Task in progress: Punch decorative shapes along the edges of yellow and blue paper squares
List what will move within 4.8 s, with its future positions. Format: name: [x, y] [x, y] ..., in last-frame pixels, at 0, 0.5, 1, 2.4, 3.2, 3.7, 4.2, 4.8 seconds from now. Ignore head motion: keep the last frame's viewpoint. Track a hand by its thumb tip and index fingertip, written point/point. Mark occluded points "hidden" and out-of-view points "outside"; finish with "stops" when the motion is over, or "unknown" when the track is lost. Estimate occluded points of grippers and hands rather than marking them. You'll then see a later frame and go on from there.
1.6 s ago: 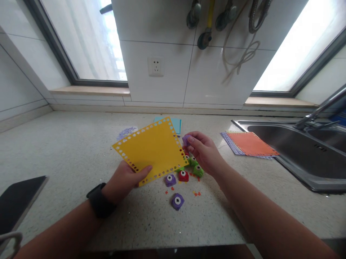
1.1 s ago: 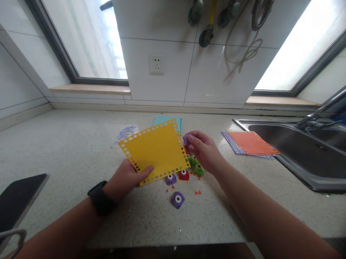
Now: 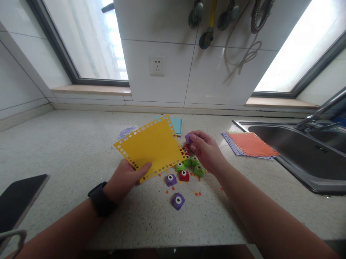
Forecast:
yellow paper square with punched edges: [152, 148] [144, 143] [143, 142] [139, 141] [140, 141] [139, 141] stops
purple craft punch: [189, 139] [185, 142] [183, 144] [179, 150] [178, 153] [178, 152] [180, 147] [180, 147]
left hand: [153, 165]/[152, 159] [149, 159]/[148, 156] [148, 159]/[148, 156] [146, 159]/[145, 158] [146, 159]/[146, 158] [147, 159]/[146, 154] [149, 162]/[147, 155] [150, 166]/[149, 163]
right hand: [190, 136]/[190, 136] [186, 139]/[185, 140] [182, 142]/[182, 143] [178, 150]/[176, 149] [176, 155]/[175, 151] [177, 152]/[175, 150] [179, 146]/[177, 145] [180, 145]/[177, 145]

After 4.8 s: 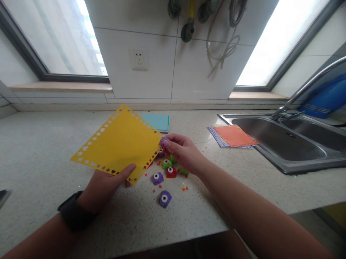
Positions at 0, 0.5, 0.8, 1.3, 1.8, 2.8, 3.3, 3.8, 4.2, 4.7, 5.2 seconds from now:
yellow paper square with punched edges: [118, 143] [119, 144] [118, 144] [119, 144] [119, 145] [119, 144] [119, 145] [121, 145] [122, 144] [127, 146] [136, 151]
purple craft punch: [164, 143] [164, 144] [163, 144] [163, 144] [164, 144] [164, 144] [164, 144] [166, 144] [173, 136] [175, 136] [176, 145]
left hand: [134, 166]/[133, 163] [135, 166]/[133, 161] [134, 166]/[133, 161] [135, 167]/[134, 159] [136, 167]/[133, 160] [135, 168]/[132, 160] [136, 167]/[134, 162] [136, 169]/[133, 170] [136, 165]/[131, 173] [135, 163]/[136, 160] [137, 165]/[140, 160]
right hand: [163, 142]/[161, 142] [163, 143]/[162, 142] [162, 144]/[162, 142] [162, 144]/[161, 144] [162, 145]/[162, 144] [162, 145]/[162, 146] [162, 144]/[163, 145] [162, 145]/[167, 146] [173, 133]/[172, 137] [174, 131]/[173, 136] [167, 144]/[166, 146]

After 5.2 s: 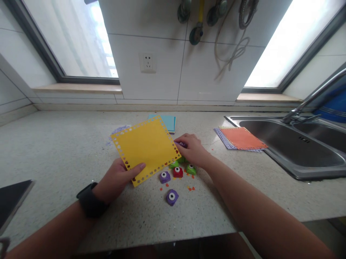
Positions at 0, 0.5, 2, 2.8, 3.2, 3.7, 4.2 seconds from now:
yellow paper square with punched edges: [147, 150] [151, 151] [224, 116] [234, 137] [233, 135] [239, 137] [239, 137]
purple craft punch: [171, 197] [171, 197] [171, 197] [171, 197] [172, 198] [169, 184] [167, 178]
left hand: [146, 164]/[148, 159] [148, 163]/[152, 160] [147, 163]/[152, 164] [147, 162]/[152, 164] [157, 201]/[172, 192] [161, 197]/[171, 196] [137, 160]/[141, 162]
right hand: [174, 145]/[173, 146] [175, 145]/[172, 151] [239, 117]/[236, 119] [248, 136]/[252, 135] [239, 130]/[240, 127] [199, 143]/[196, 139] [198, 144]/[195, 141]

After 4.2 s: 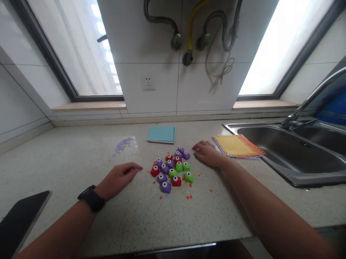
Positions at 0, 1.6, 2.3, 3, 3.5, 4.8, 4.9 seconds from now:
light blue paper square: [161, 134] [159, 135] [140, 143] [163, 155] [159, 164] [160, 153] [159, 156]
left hand: [139, 171]/[143, 173] [147, 136]/[144, 135] [132, 157]/[128, 154] [151, 164]/[153, 155] [150, 164]/[152, 159] [138, 156]/[147, 165] [143, 160]/[148, 167]
right hand: [195, 153]/[193, 151] [191, 153]/[190, 150] [191, 153]/[190, 150] [177, 152]/[180, 155] [174, 154]/[176, 157] [179, 150]/[182, 153] [179, 151]/[180, 153]

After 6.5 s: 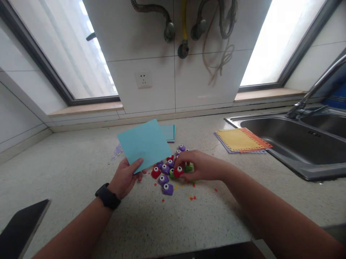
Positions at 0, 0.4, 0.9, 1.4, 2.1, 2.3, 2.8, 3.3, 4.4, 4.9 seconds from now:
light blue paper square: [145, 145] [145, 146] [146, 146] [145, 145] [145, 146] [145, 146] [145, 146] [148, 146] [144, 145] [147, 168]
red craft punch: [178, 172] [182, 151] [183, 148] [183, 147] [186, 148] [186, 148] [185, 146] [182, 146] [182, 149] [187, 150]
left hand: [145, 160]/[141, 158] [145, 161]/[142, 160] [145, 161]/[143, 162] [145, 161]/[143, 162] [145, 162]/[143, 163] [145, 162]/[143, 162] [145, 163]/[143, 163] [146, 162]/[143, 160] [147, 163]/[146, 165] [148, 170]/[148, 161]
right hand: [183, 178]/[176, 173] [180, 155]/[184, 148] [179, 154]/[177, 146] [178, 158]/[180, 145] [179, 158]/[178, 143] [180, 156]/[179, 146] [178, 158]/[179, 142] [181, 149]/[180, 142] [181, 156]/[183, 144] [186, 164]/[189, 145]

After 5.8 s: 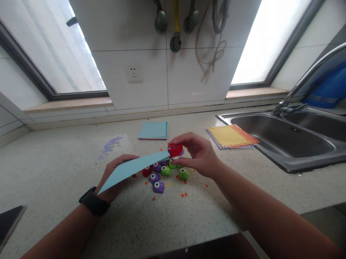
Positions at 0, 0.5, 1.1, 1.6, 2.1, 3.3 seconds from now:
light blue paper square: [134, 167] [133, 165] [133, 170] [140, 180] [137, 163] [145, 154]
red craft punch: [175, 150] [175, 150] [172, 154] stops
left hand: [136, 166]/[138, 159] [136, 164]/[138, 159] [136, 169]/[138, 160] [139, 176]/[140, 161] [137, 165]/[139, 163] [138, 160]/[138, 164]
right hand: [173, 166]/[175, 144] [174, 166]/[175, 145] [169, 167]/[168, 151] [169, 165]/[165, 155] [166, 160]/[166, 151] [165, 151]/[167, 155]

